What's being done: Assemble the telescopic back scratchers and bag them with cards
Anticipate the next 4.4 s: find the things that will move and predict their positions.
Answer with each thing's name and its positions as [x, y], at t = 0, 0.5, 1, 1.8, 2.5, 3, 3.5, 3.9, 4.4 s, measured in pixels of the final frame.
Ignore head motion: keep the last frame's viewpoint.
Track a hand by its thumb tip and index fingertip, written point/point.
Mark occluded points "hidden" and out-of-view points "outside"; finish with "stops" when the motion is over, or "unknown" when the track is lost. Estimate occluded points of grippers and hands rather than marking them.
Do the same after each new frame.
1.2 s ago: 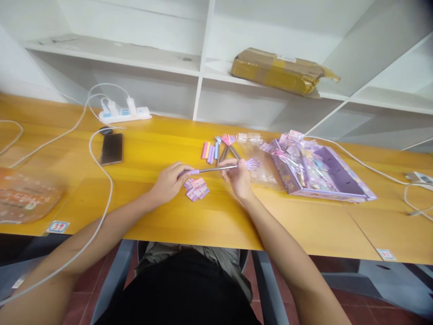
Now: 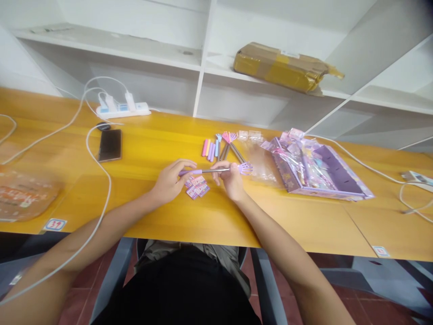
purple hand-shaped telescopic back scratcher: [219, 171] [216, 173] [215, 176] [213, 173] [210, 184] [221, 195] [241, 216] [240, 211] [210, 215]
purple handle grip: [191, 172] [193, 180] [193, 180] [194, 178] [193, 184] [137, 185] [136, 203] [157, 208] [191, 212]
left hand: [193, 173]/[196, 168] [198, 180]/[200, 176] [199, 182]/[200, 178] [200, 181]/[200, 177] [191, 190]/[189, 186] [138, 184]/[134, 191] [133, 206]/[127, 205] [155, 211]/[151, 212] [189, 214]/[185, 215]
right hand: [235, 162]/[213, 172] [229, 165]/[208, 176] [226, 168]/[201, 170] [223, 164]/[201, 165] [216, 188]/[212, 186] [302, 205]/[296, 204] [343, 227]/[335, 223] [325, 217]/[315, 213] [229, 217]/[224, 217]

